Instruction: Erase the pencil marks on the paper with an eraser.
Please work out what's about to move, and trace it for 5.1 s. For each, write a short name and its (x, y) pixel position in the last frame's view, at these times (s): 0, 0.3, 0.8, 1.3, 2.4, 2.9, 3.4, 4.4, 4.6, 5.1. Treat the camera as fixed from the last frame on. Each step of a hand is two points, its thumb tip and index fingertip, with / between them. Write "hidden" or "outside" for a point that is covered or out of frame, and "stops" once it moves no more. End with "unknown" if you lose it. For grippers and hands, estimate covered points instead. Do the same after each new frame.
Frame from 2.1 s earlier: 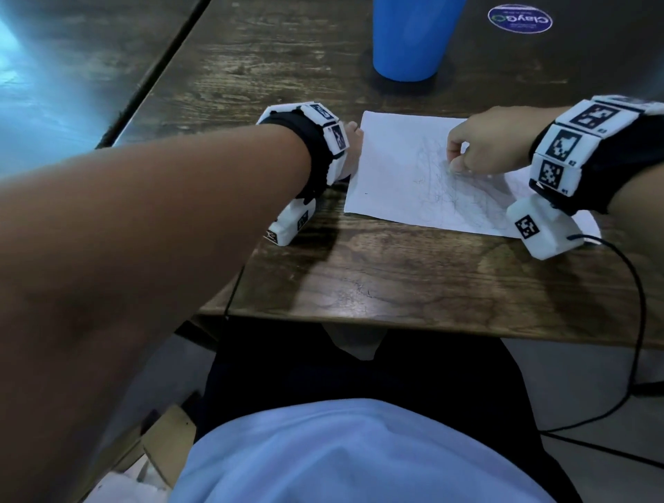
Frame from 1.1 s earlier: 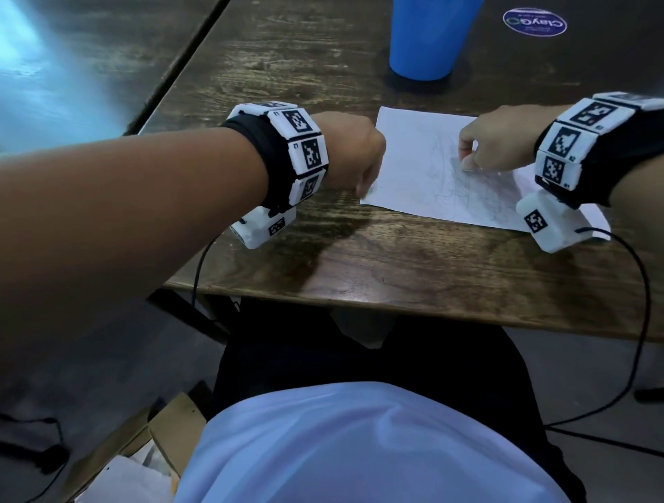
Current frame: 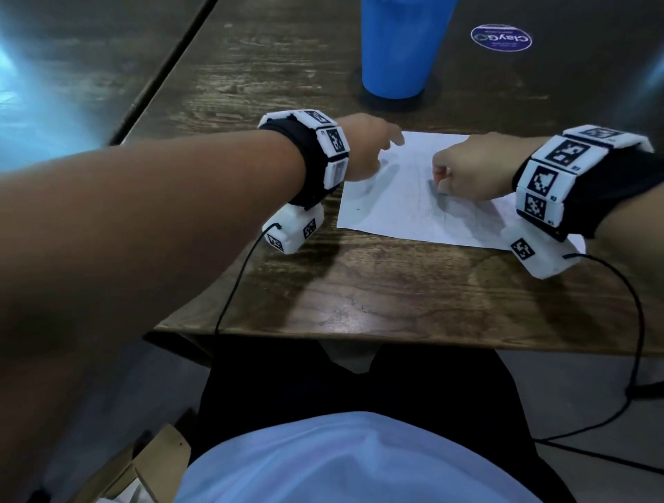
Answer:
small white eraser: (439, 188) (445, 182) (400, 166) (401, 170) (399, 165) (402, 162) (412, 147) (405, 163) (402, 150) (403, 158)
left hand: (373, 155)/(398, 135) (395, 192)/(390, 149) (385, 206)/(387, 164) (377, 208)/(384, 165) (383, 208)/(387, 167) (381, 210)/(389, 159) (381, 213)/(383, 155) unknown
right hand: (440, 181)/(442, 186) (447, 178)/(449, 181) (402, 162)/(403, 162) (405, 168)/(404, 170) (407, 163)/(400, 169) (408, 160)/(405, 164) (412, 144)/(413, 146) (406, 161)/(406, 160) (402, 149)/(403, 147) (400, 156)/(405, 155)

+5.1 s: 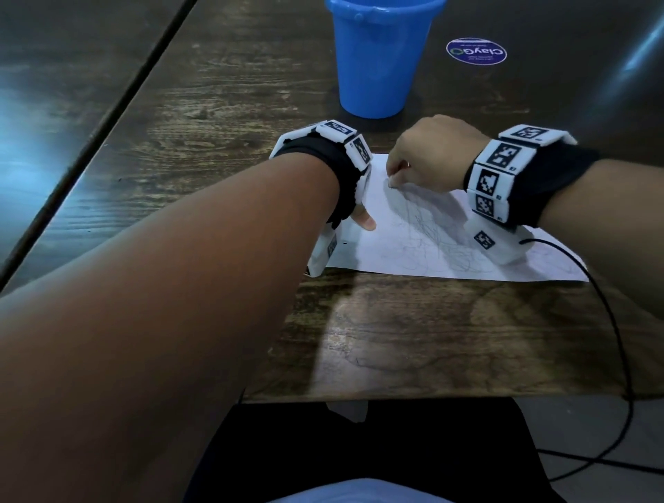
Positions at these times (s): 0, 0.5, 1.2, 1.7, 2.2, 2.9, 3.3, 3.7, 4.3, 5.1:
small white eraser: (389, 183) (393, 174) (388, 161) (386, 187) (382, 176) (385, 170) (382, 193) (382, 191) (379, 205) (383, 187)
right hand: (387, 181)/(391, 179) (393, 172)/(396, 173) (390, 158)/(391, 158) (386, 183)/(386, 185) (385, 177)/(382, 171) (384, 171)/(385, 171) (379, 192)/(380, 192) (382, 190)/(389, 197) (380, 205)/(384, 211) (378, 190)/(384, 187)

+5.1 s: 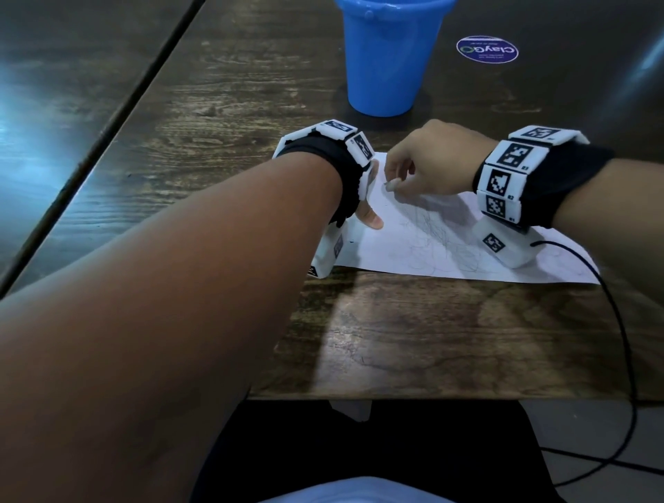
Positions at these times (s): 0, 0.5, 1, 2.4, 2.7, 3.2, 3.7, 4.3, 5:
small white eraser: (391, 186) (391, 189) (391, 200) (391, 217) (394, 205) (399, 201) (398, 206) (397, 208) (392, 228)
right hand: (386, 189)/(392, 186) (388, 191)/(395, 190) (390, 206)/(392, 202) (392, 221)/(396, 217) (395, 209)/(397, 207) (400, 207)/(410, 208) (398, 211)/(400, 210) (397, 211)/(401, 212) (393, 231)/(396, 230)

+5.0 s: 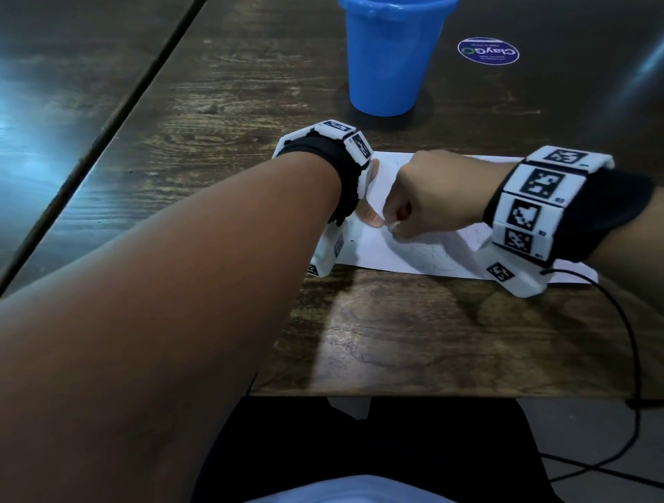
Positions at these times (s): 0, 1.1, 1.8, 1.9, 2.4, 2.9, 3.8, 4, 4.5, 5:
small white eraser: (392, 227) (387, 209) (393, 244) (392, 240) (390, 243) (383, 239) (391, 237) (395, 260) (386, 264) (384, 246)
left hand: (380, 230)/(362, 171) (382, 230)/(367, 171) (364, 234)/(362, 170) (366, 233)/(361, 171) (363, 231)/(360, 170) (368, 228)/(356, 178) (383, 233)/(366, 166) (386, 230)/(367, 167) unknown
right hand: (394, 230)/(396, 229) (390, 214)/(402, 216) (392, 246)/(395, 245) (390, 244)/(390, 240) (390, 245)/(401, 245) (385, 243)/(398, 240) (391, 241)/(392, 239) (395, 262)/(412, 261) (388, 263)/(411, 262) (384, 245)/(390, 247)

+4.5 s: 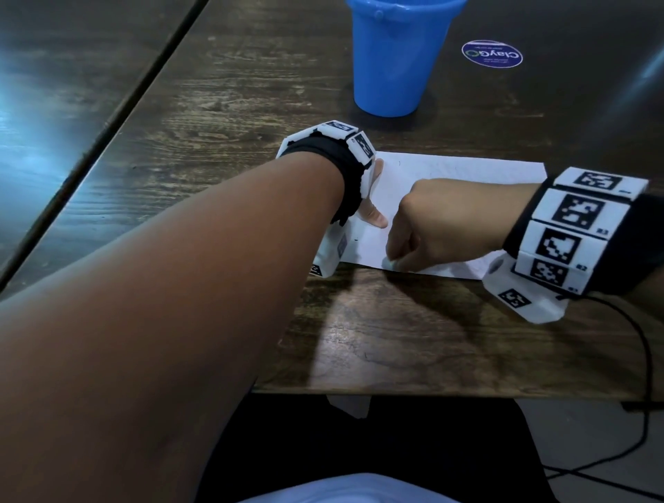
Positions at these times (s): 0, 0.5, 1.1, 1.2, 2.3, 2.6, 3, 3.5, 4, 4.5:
small white eraser: (390, 263) (387, 246) (404, 192) (409, 174) (418, 160) (417, 170) (413, 151) (411, 163) (415, 169) (415, 170)
right hand: (392, 263)/(415, 262) (388, 244)/(393, 247) (403, 195)/(403, 197) (408, 173)/(409, 178) (419, 157)/(418, 162) (416, 168)/(416, 170) (416, 146)/(415, 152) (412, 163)/(413, 166) (416, 167)/(417, 169) (415, 168)/(415, 170)

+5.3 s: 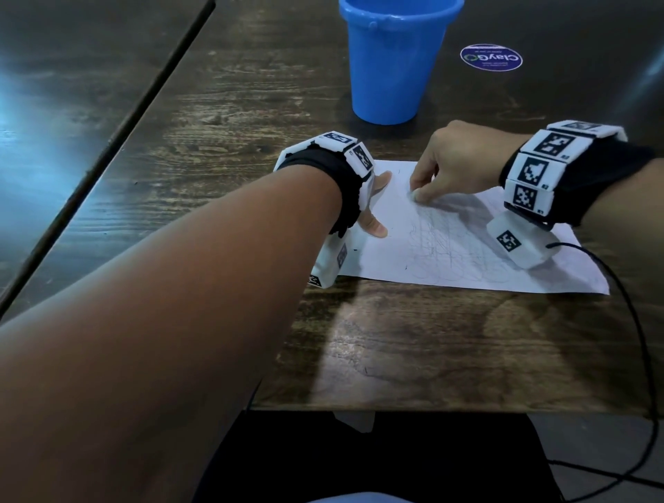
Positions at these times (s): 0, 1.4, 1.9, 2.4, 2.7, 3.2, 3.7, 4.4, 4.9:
small white eraser: (415, 195) (409, 166) (406, 201) (403, 193) (402, 179) (401, 192) (400, 203) (400, 193) (398, 195)
left hand: (397, 240)/(389, 173) (382, 240)/(387, 168) (393, 245)/(388, 177) (396, 239)/(378, 183) (390, 239)/(385, 172) (396, 242)/(383, 182) (397, 242)/(384, 181) (395, 247)/(387, 178) (393, 245)/(387, 176)
right hand: (414, 195)/(415, 195) (412, 165)/(414, 171) (404, 201)/(406, 201) (402, 196)/(410, 192) (403, 178)/(402, 175) (401, 193)/(404, 190) (399, 209)/(408, 204) (399, 195)/(411, 188) (398, 195)/(412, 186)

